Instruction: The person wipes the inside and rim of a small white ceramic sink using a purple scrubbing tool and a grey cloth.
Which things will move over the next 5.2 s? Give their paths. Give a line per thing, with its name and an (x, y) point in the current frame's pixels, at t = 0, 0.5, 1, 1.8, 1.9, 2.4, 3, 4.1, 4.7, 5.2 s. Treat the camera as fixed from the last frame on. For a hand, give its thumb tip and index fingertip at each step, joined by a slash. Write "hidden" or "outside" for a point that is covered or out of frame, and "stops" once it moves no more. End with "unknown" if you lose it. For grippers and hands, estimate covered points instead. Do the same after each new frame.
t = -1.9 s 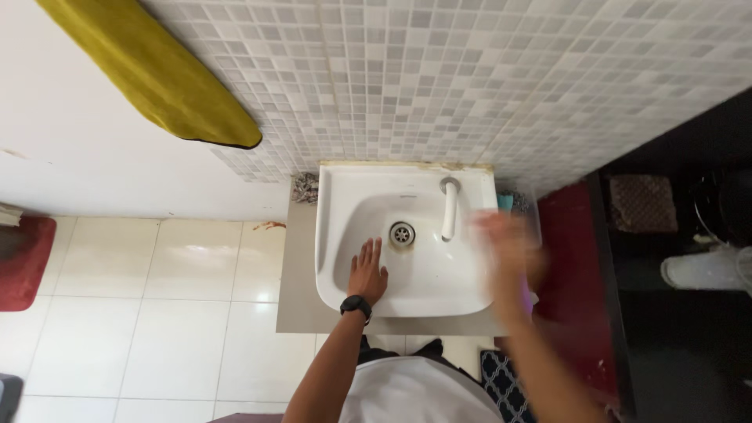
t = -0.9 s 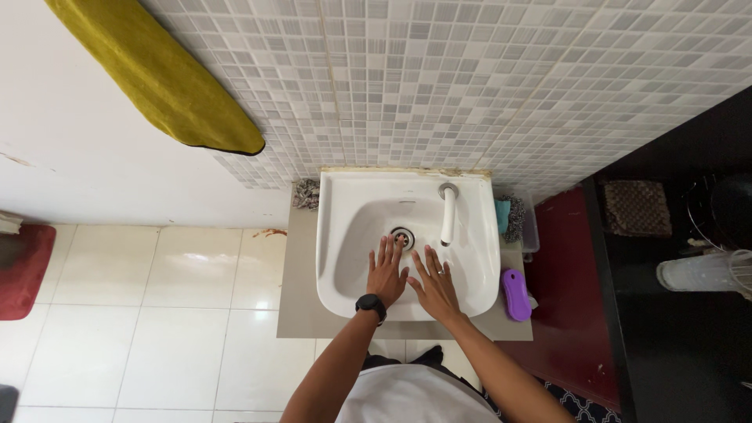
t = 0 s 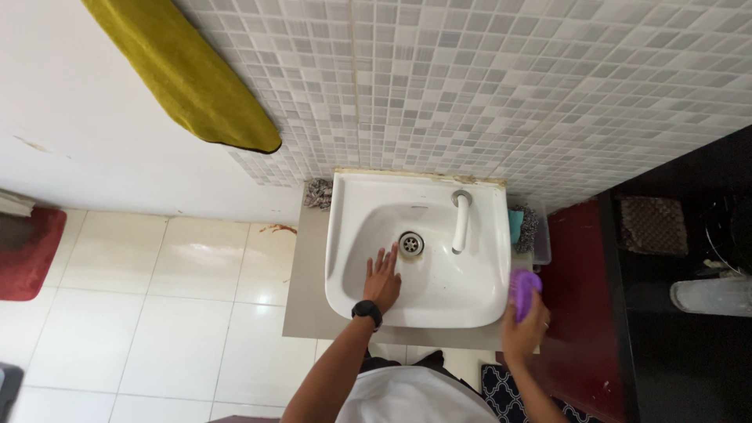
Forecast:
purple scrub brush: (524, 293) (444, 270) (370, 278) (365, 266) (370, 277) (409, 257) (422, 267) (419, 258) (425, 264) (368, 278)
left hand: (397, 276)/(392, 243) (353, 265)/(354, 235) (348, 261)/(341, 238) (346, 259)/(341, 239) (345, 257)/(339, 238) (341, 253)/(329, 238) stops
right hand: (512, 304)/(533, 291) (444, 283)/(446, 261) (384, 290)/(371, 269) (376, 279)/(375, 262) (372, 279)/(367, 268) (412, 269)/(413, 252) (425, 275)/(420, 263) (417, 272)/(419, 251) (424, 274)/(420, 266) (372, 282)/(370, 268)

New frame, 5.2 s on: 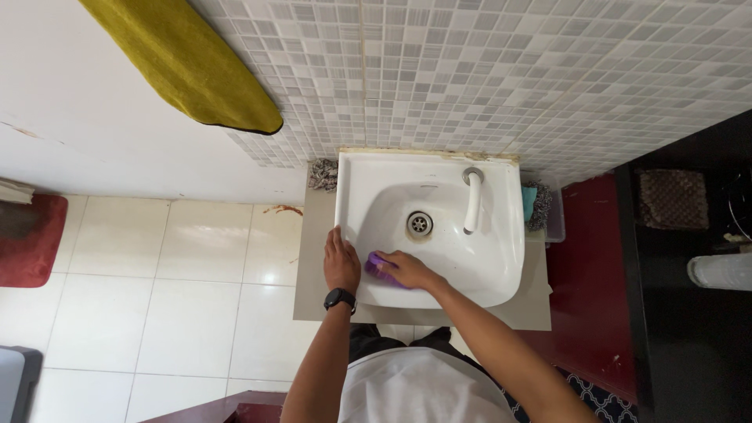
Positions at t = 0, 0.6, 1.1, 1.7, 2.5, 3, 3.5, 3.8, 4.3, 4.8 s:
purple scrub brush: (380, 266) (429, 249) (422, 261) (384, 271) (398, 270) (459, 257) (435, 274) (452, 273) (551, 271) (531, 262)
left hand: (347, 243)/(336, 225) (348, 243)/(338, 226) (348, 242)/(337, 226) (348, 242)/(337, 226) (349, 243)/(338, 226) (349, 242)/(338, 225) (353, 245)/(338, 228) (356, 245)/(337, 230) (353, 244)/(334, 227) (326, 214)/(318, 197)
right hand: (382, 267)/(378, 253) (425, 260)/(428, 242) (418, 263)/(415, 252) (385, 272)/(381, 259) (398, 274)/(397, 260) (459, 271)/(459, 257) (438, 288)/(435, 266) (456, 289)/(453, 269) (541, 275)/(570, 269) (540, 260)/(561, 261)

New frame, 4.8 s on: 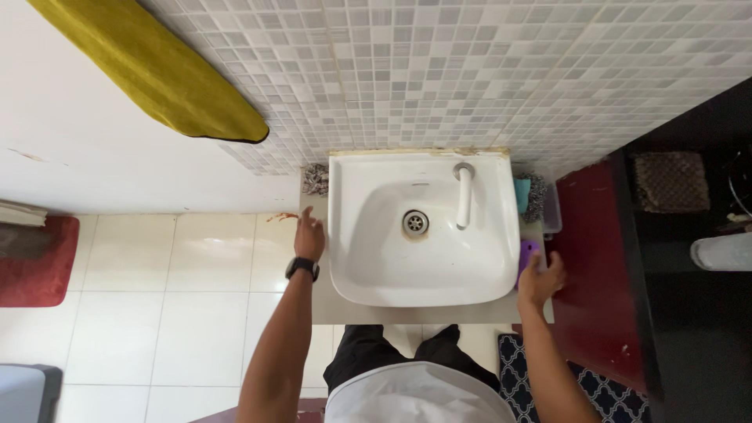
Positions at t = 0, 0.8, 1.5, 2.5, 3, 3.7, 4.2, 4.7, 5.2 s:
grey cloth: (315, 180) (304, 191) (459, 297) (407, 295) (451, 292) (447, 290) (426, 309) (416, 311) (418, 293)
left hand: (320, 223)/(310, 206) (311, 198)/(306, 181) (343, 268)/(327, 251) (344, 265)/(326, 252) (353, 266)/(326, 254) (353, 271)/(329, 256) (352, 274)/(328, 258) (353, 273)/(328, 257) (349, 266)/(325, 251)
right hand: (533, 254)/(556, 253) (362, 261)/(367, 241) (451, 305)/(454, 291) (404, 304)/(405, 296) (452, 293)/(449, 292) (449, 287)/(453, 292) (428, 314)/(419, 303) (418, 317)/(413, 301) (420, 299)/(423, 298)

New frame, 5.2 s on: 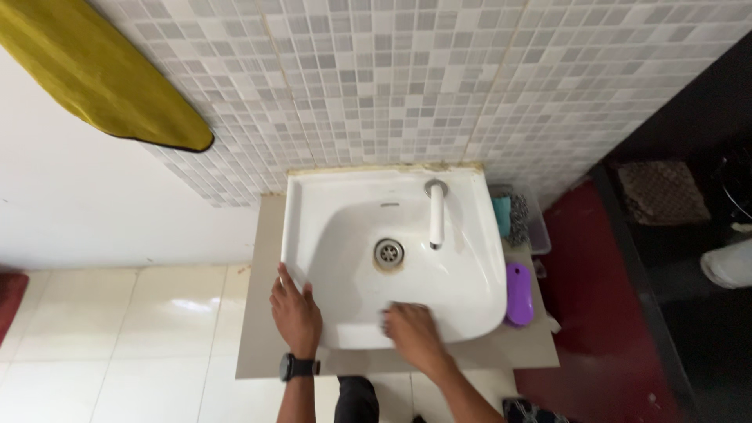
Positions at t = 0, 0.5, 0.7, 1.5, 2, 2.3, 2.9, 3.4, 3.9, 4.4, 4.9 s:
grey cloth: (389, 320) (421, 289) (423, 287) (432, 248) (384, 289) (417, 243) (423, 259) (323, 268) (366, 263) (346, 252) (347, 248)
left hand: (308, 286)/(279, 265) (311, 261)/(283, 240) (317, 265)/(289, 243) (291, 238)/(286, 240) stops
right hand: (390, 325)/(394, 325) (423, 288)/(422, 282) (416, 293)/(423, 281) (431, 266)/(430, 255) (396, 296)/(381, 296) (418, 261)/(406, 249) (426, 269)/(420, 263) (326, 276)/(328, 256) (364, 281)/(366, 261) (347, 257)/(349, 245) (349, 256)/(350, 241)

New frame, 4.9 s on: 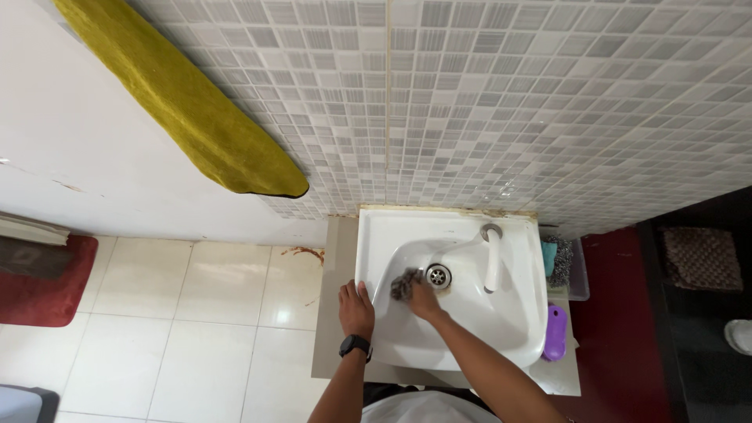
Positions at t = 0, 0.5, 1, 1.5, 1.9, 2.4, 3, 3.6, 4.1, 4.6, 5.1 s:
grey cloth: (404, 284) (375, 284) (373, 265) (387, 242) (395, 227) (366, 275) (423, 228) (397, 247) (404, 258) (391, 293) (427, 257)
right hand: (407, 293)/(407, 277) (376, 306)/(370, 283) (368, 287)/(366, 265) (384, 258)/(381, 240) (392, 246)/(392, 222) (368, 287)/(364, 275) (431, 253)/(419, 223) (404, 259)/(396, 240) (401, 262)/(416, 244) (390, 291)/(389, 286) (416, 261)/(431, 248)

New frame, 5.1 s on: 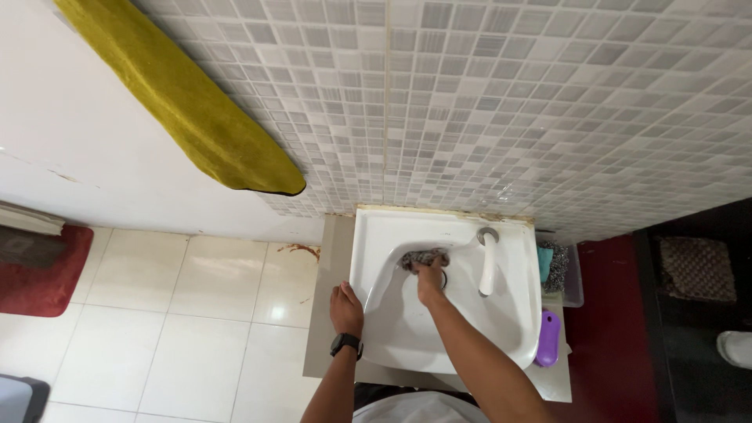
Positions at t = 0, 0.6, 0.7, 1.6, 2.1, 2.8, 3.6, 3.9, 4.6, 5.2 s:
grey cloth: (423, 258) (404, 266) (397, 271) (452, 308) (410, 281) (383, 324) (410, 337) (479, 346) (506, 301) (502, 272)
left hand: (345, 284)/(351, 289) (341, 284)/(347, 291) (342, 284)/(347, 291) (343, 283)/(349, 288) (340, 285)/(347, 294) (344, 282)/(345, 280) (381, 277)/(376, 256) (364, 271)/(346, 255) (360, 266)/(345, 254) (362, 265)/(346, 253)
right hand: (412, 262)/(427, 249) (399, 277)/(412, 253) (387, 280)/(404, 258) (447, 317)/(446, 301) (418, 298)/(411, 265) (387, 328)/(385, 313) (411, 346)/(410, 348) (473, 352)/(468, 346) (511, 322)/(499, 303) (506, 298)/(493, 270)

